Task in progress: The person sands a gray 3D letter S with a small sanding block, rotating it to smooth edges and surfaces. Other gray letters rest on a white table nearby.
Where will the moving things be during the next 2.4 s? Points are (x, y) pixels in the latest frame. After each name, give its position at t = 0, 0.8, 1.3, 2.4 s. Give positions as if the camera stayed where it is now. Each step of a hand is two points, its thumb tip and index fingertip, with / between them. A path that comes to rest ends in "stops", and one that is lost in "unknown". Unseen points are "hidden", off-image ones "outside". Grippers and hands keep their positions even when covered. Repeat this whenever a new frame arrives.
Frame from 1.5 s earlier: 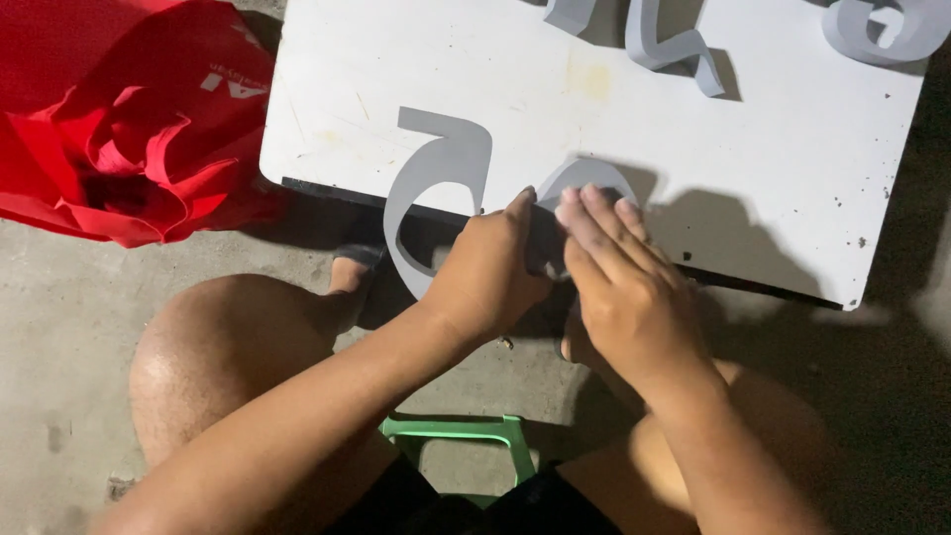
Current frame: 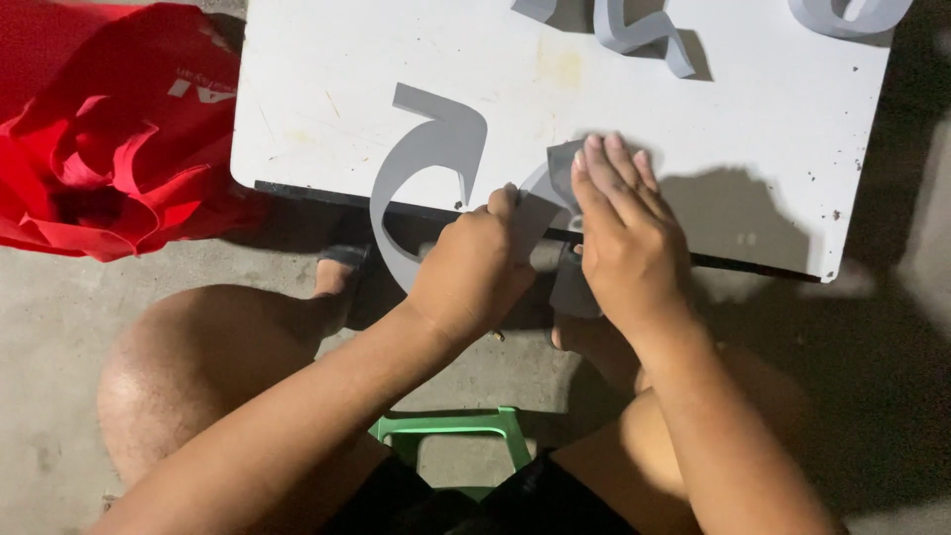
gray 3D letter S: (520, 220) (508, 230) (527, 223) (545, 243)
small dark gray sanding block: (574, 172) (532, 213) (579, 166) (736, 158)
left hand: (505, 272)/(507, 203) (521, 269)/(490, 147) (515, 265)/(509, 128) (559, 287)/(568, 184)
right hand: (591, 193)/(573, 161) (549, 233)/(538, 236) (594, 187)/(582, 159) (724, 175)/(776, 119)

